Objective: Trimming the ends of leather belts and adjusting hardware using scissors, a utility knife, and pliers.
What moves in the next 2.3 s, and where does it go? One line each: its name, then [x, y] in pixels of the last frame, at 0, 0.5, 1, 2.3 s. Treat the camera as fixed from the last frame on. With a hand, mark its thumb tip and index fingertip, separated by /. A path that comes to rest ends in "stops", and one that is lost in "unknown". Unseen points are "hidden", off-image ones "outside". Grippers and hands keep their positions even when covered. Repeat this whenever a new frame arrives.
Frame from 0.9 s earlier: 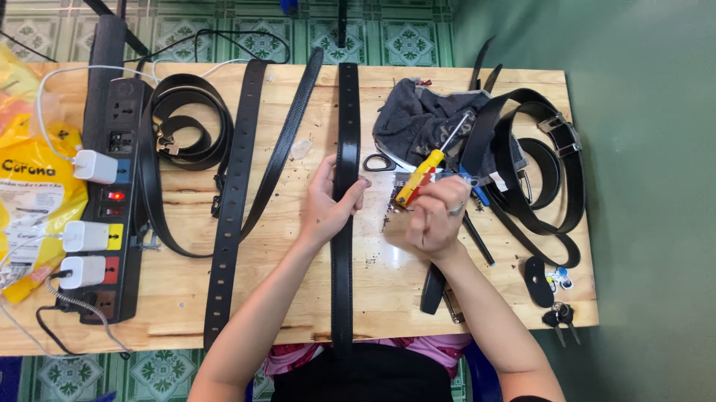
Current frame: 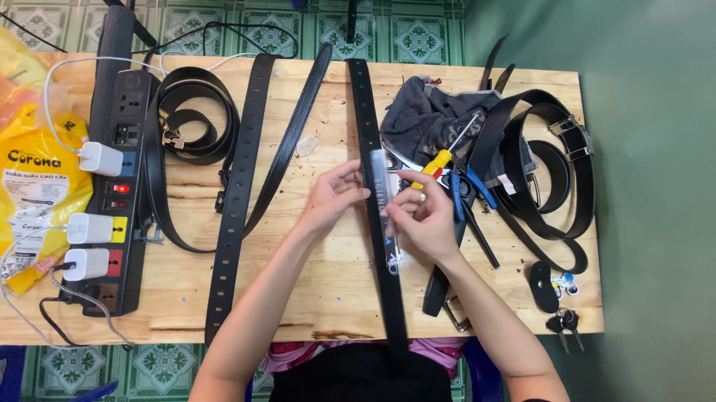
clear printed plastic ruler: [385, 210] [375, 217] [377, 232] [375, 233]
left hand: [371, 192]/[374, 163] [374, 183]/[372, 160] [381, 206]/[382, 179] [377, 198]/[372, 184]
right hand: [390, 207]/[396, 176] [376, 216]/[377, 187] [394, 199]/[392, 174] [394, 198]/[392, 173]

